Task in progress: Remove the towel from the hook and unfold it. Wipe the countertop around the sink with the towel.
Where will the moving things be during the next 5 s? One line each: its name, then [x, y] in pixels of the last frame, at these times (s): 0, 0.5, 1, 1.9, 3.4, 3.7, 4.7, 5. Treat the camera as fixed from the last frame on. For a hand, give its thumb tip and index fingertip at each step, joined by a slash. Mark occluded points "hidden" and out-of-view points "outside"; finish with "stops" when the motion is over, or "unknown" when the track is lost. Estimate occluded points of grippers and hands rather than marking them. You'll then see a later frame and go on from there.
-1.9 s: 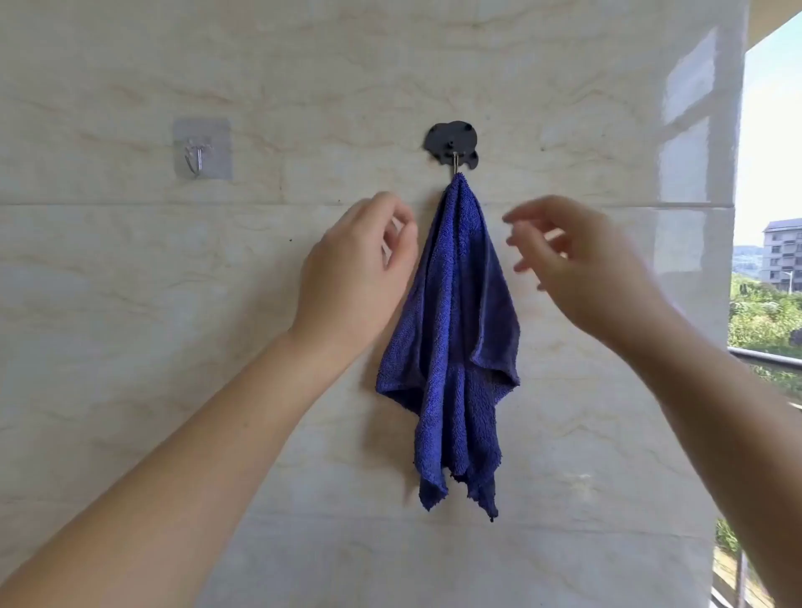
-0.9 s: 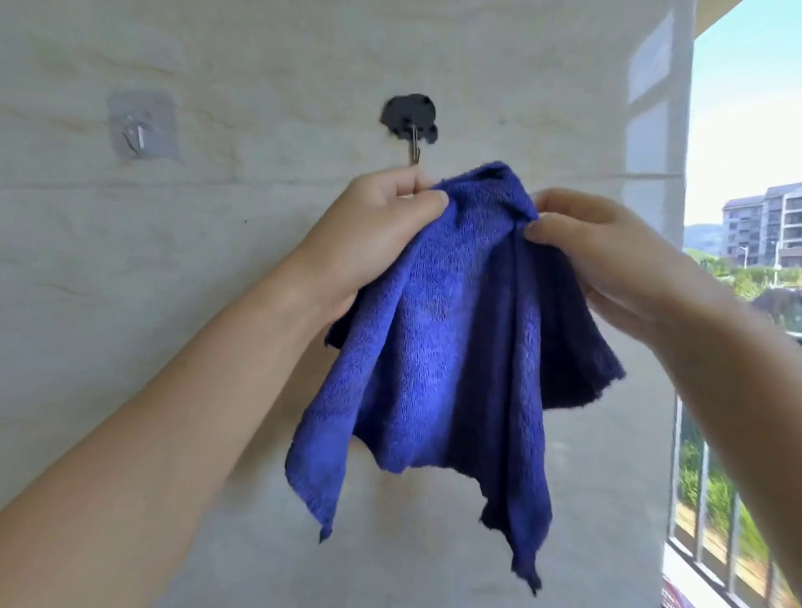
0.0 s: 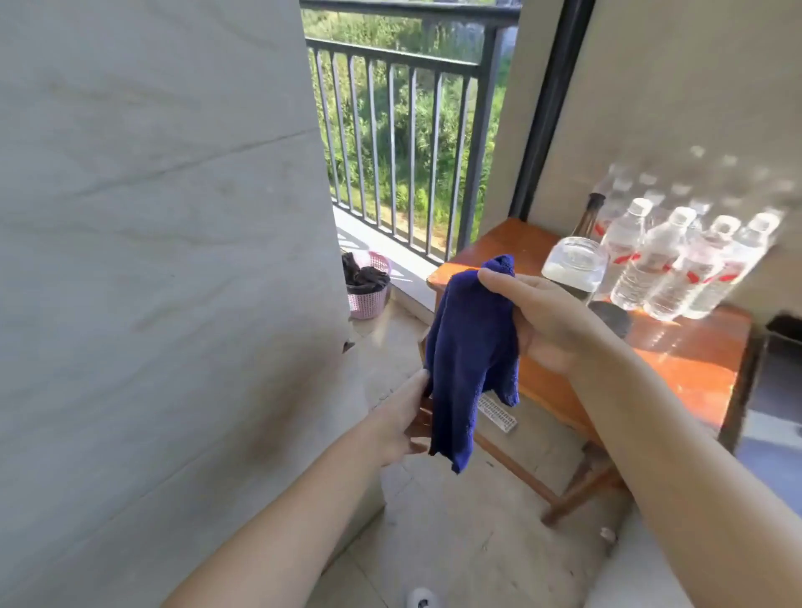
blue towel: [472, 351] [639, 478] outside outside outside outside [746, 541] [741, 557]
left hand: [436, 375]/[451, 403] [541, 427]/[542, 436] outside outside [723, 496]/[707, 484] [713, 487]/[708, 482] [660, 472]/[702, 492] [659, 472]/[698, 486]
right hand: [475, 272]/[460, 285] [780, 450]/[750, 443] outside outside [784, 515]/[791, 491] [785, 420]/[780, 398] [739, 525]/[716, 485] [766, 571]/[722, 527]

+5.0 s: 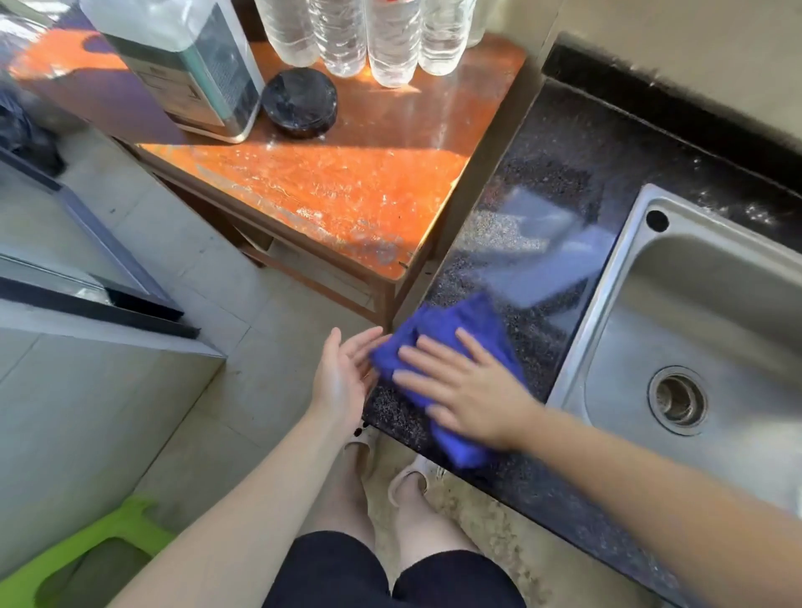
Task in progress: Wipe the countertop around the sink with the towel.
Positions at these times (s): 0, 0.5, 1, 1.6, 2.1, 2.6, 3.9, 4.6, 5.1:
blue towel: [451, 374] [488, 393] [588, 189] [551, 154] [627, 160] [710, 209] [726, 210] outside outside
left hand: [340, 325]/[385, 330] [402, 322]/[426, 327] [500, 236]/[501, 215] [499, 212]/[486, 187] [513, 202]/[490, 174] [519, 232]/[518, 210] [651, 208]/[648, 180] [736, 255]/[764, 241] [799, 280]/outside
right hand: [430, 404]/[405, 368] [437, 408]/[441, 360] [563, 174]/[573, 145] [521, 147]/[523, 114] [591, 149]/[606, 116] [699, 194]/[708, 168] [698, 192]/[698, 160] outside outside

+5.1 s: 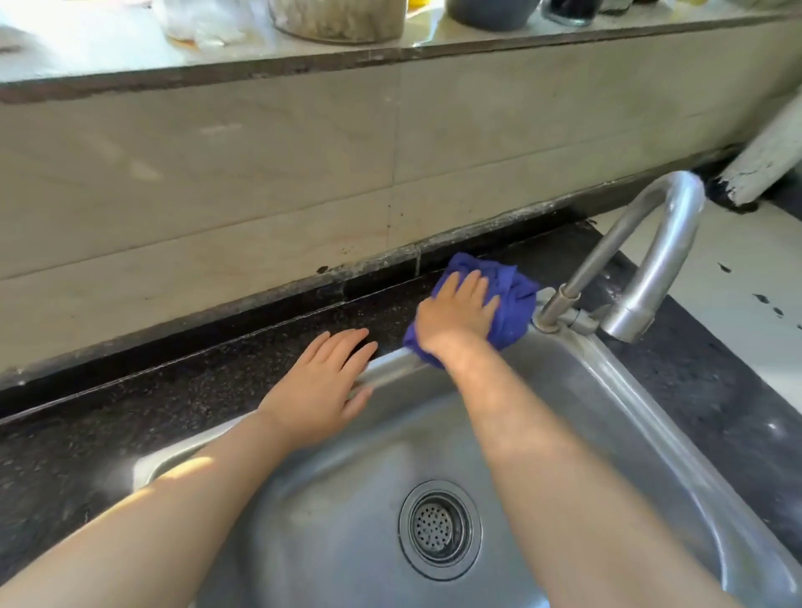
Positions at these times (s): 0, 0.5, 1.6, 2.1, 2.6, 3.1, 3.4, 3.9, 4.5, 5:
blue towel: [476, 308] [523, 275] [193, 424] outside [7, 532] outside outside outside outside outside
left hand: [368, 387]/[362, 351] [366, 387]/[360, 350] outside outside outside outside outside outside outside outside
right hand: [434, 295]/[460, 270] [499, 256]/[534, 242] [122, 462]/[120, 407] outside outside outside outside outside outside outside

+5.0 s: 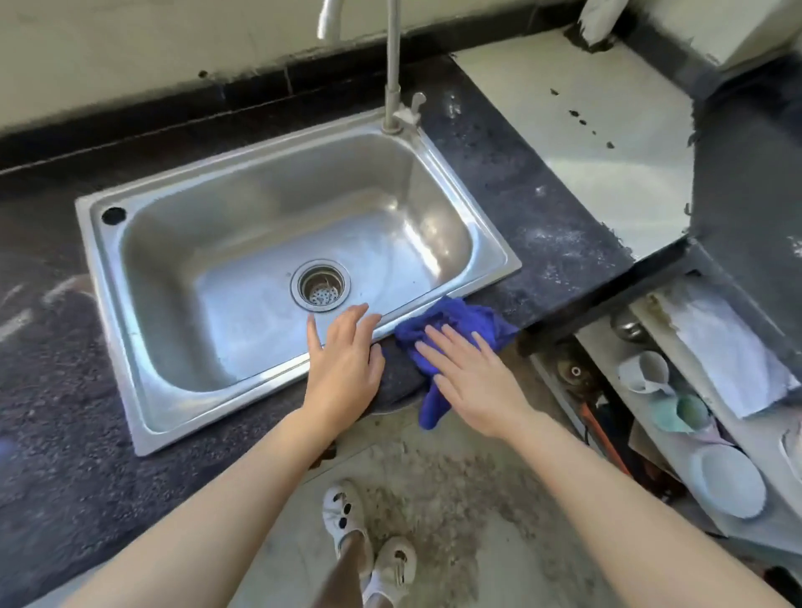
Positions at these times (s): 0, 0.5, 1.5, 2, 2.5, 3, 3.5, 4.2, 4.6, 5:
blue towel: [454, 349] [513, 318] [569, 259] [508, 185] [511, 193] [567, 217] [545, 230] [478, 125] [446, 107] [477, 135]
left hand: [372, 347]/[373, 323] [420, 335]/[415, 322] [503, 261]/[481, 244] [502, 261]/[480, 247] [501, 264]/[482, 249] [499, 243]/[485, 232] [449, 160]/[423, 157] [461, 137]/[419, 151] [457, 142]/[418, 154] [442, 163]/[416, 156]
right hand: [438, 379]/[426, 352] [487, 331]/[489, 306] [542, 275]/[525, 252] [478, 191]/[465, 171] [483, 199]/[467, 182] [537, 225]/[521, 209] [514, 242]/[499, 227] [454, 135]/[438, 120] [422, 113]/[405, 98] [461, 148]/[439, 144]

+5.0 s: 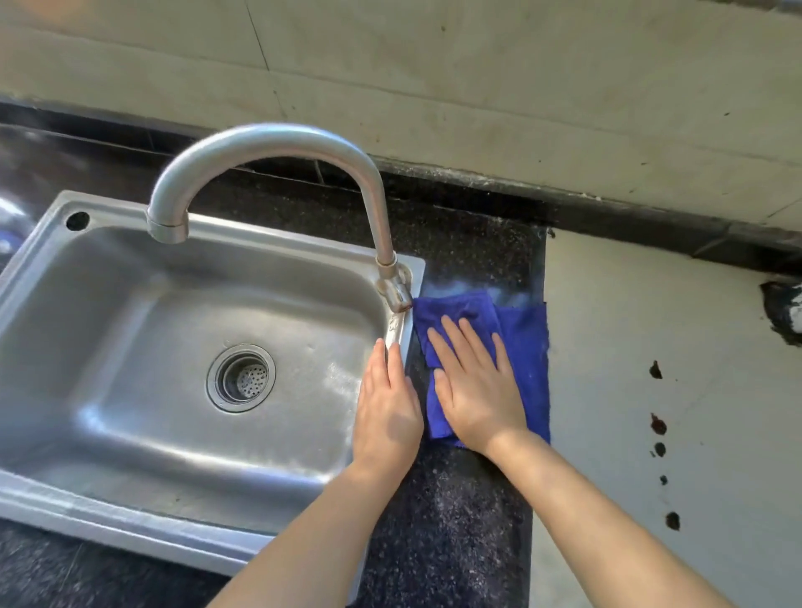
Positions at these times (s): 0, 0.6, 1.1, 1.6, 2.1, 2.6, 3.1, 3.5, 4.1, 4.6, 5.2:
blue towel: [482, 366] [545, 272] [537, 341] [464, 524] [493, 465] outside [734, 607] [630, 523] [684, 429] [774, 431] outside
left hand: [402, 374]/[389, 339] [402, 372]/[386, 334] [401, 375]/[386, 338] [385, 390]/[383, 368] [401, 523]/[397, 456] [509, 559]/[504, 516] [551, 427]/[553, 397] [546, 373]/[547, 344] stops
right hand: [440, 372]/[436, 339] [517, 261]/[517, 232] [495, 341]/[492, 306] [408, 549]/[406, 489] [439, 460]/[452, 414] [683, 603]/[694, 551] [694, 593]/[697, 543] [593, 520]/[582, 471] [649, 418]/[630, 383] [728, 407]/[728, 375] [794, 459]/outside

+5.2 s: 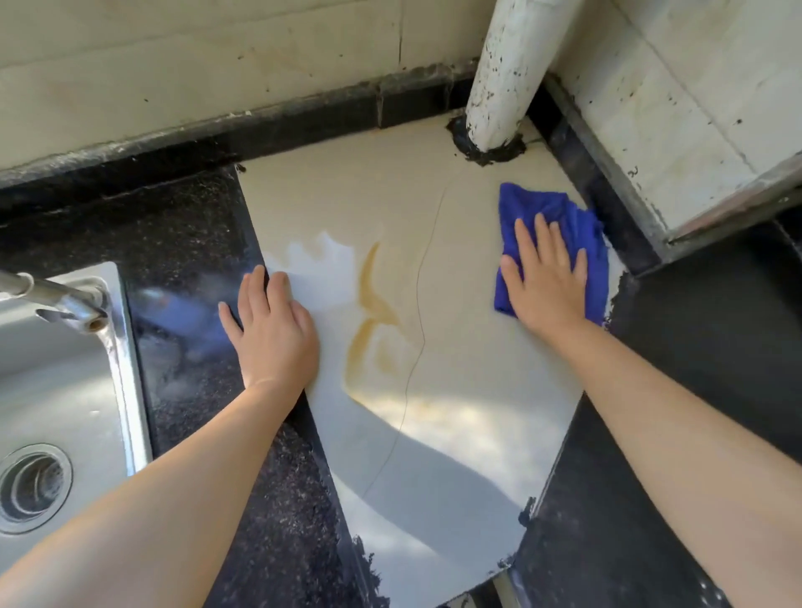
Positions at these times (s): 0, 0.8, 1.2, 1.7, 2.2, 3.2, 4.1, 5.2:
blue towel: [551, 255] [490, 493] [494, 327] [399, 346] [421, 469] [297, 200] [338, 199] [293, 255]
left hand: [287, 306]/[281, 279] [283, 307]/[279, 281] [283, 304]/[278, 274] [285, 301]/[279, 274] [286, 305]/[281, 278] [247, 294]/[238, 268] [247, 293]/[239, 267] [250, 296]/[241, 275]
right hand: [511, 257]/[524, 224] [432, 508]/[446, 454] [455, 325]/[463, 288] [352, 359]/[351, 314] [369, 502]/[371, 449] [252, 202]/[247, 171] [306, 202]/[296, 171] [256, 269]/[244, 236]

